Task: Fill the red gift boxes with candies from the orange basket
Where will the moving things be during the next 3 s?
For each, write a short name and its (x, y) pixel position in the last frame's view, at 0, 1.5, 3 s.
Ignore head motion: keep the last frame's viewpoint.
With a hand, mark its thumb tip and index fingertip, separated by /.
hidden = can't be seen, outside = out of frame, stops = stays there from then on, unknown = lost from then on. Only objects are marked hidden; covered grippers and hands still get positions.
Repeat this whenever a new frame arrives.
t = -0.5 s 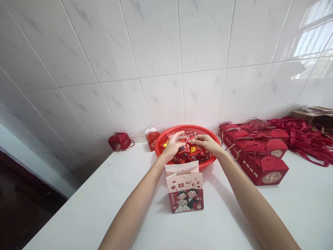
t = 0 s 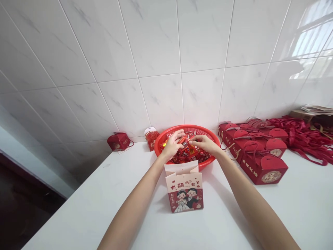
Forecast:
left hand: (184, 147)/(185, 131) (191, 140)/(190, 143) (192, 142)/(187, 144)
right hand: (188, 142)/(190, 145) (193, 137)/(196, 140) (191, 144)/(189, 136)

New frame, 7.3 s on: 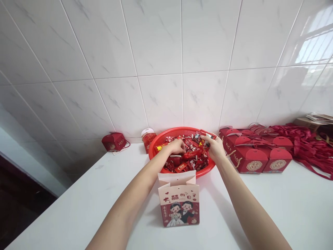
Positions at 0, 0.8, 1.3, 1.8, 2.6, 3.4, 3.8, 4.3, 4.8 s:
handful of wrapped candies: (208, 139) (208, 139) (207, 139) (207, 138) (208, 131) (196, 156) (185, 167) (179, 174) (174, 180)
right hand: (201, 136)/(204, 134) (201, 137)/(204, 134) (201, 137)/(204, 134) (200, 136)/(204, 134) (204, 128)/(205, 120) (188, 159)/(191, 147) (180, 167)/(178, 158) (175, 174)/(172, 168) (179, 181)/(170, 176)

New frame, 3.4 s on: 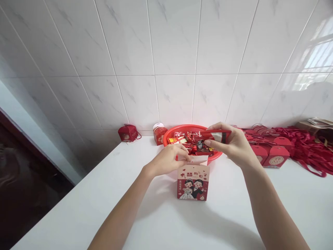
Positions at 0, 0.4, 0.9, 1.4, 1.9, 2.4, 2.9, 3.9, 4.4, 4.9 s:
cream and red gift box with cartoon couple: (193, 181) (195, 181) (195, 180) (196, 181) (195, 181) (195, 178) (196, 180) (235, 136) (301, 171) hidden
handful of wrapped candies: (211, 141) (200, 150) (196, 154) (191, 160) hidden hidden hidden hidden hidden hidden
left hand: (188, 161)/(193, 164) (191, 169)/(195, 159) (193, 171)/(194, 162) (191, 171)/(190, 165) (192, 170)/(196, 158) (188, 166)/(199, 155) (193, 173)/(191, 169) (189, 152)/(188, 157) stops
right hand: (205, 142)/(207, 134) (196, 150)/(195, 143) (193, 154)/(190, 150) (195, 161)/(187, 157) (197, 156)/(197, 157) (200, 151)/(198, 151) (201, 161)/(206, 165) (263, 131)/(263, 134) (320, 162)/(327, 165) unknown

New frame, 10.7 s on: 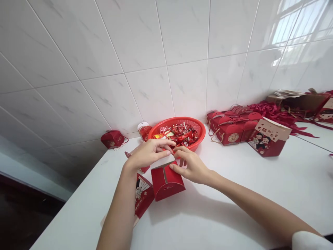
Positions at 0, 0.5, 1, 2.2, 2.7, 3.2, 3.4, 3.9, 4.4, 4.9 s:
red gift box with gold emblem: (168, 180) (175, 172) (178, 191) (180, 183) stops
left hand: (173, 153)/(176, 145) (178, 151)/(180, 152) (173, 156)/(177, 160) (171, 152)/(174, 153) (175, 156)/(177, 153) (178, 147)/(173, 159) (181, 152)/(181, 151) (183, 154)/(181, 146) (187, 157)/(180, 149) (187, 157)/(182, 149)
right hand: (170, 166)/(175, 164) (175, 161)/(178, 159) (173, 175)/(175, 174) (178, 143)/(182, 147) (186, 151)/(177, 141) (180, 150)/(175, 142) (181, 149)/(177, 143) (184, 151)/(184, 146) (184, 151)/(184, 144) (187, 153)/(187, 146)

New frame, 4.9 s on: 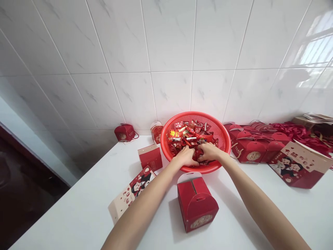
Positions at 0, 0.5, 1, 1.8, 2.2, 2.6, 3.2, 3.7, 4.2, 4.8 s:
left hand: (198, 166)/(193, 156) (197, 167)/(198, 154) (196, 162)/(197, 158) (195, 161)/(192, 159) (195, 158)/(193, 158) (191, 152)/(192, 147) (190, 155)/(188, 152) (190, 159)/(190, 154) (190, 155)/(192, 151) (194, 139)/(196, 136)
right hand: (198, 162)/(199, 154) (198, 161)/(200, 156) (198, 157)/(199, 153) (199, 159)/(199, 156) (198, 155)/(199, 152) (198, 152)/(199, 148) (198, 153)/(200, 150) (199, 155)/(200, 153) (198, 159)/(197, 152) (196, 149)/(198, 146)

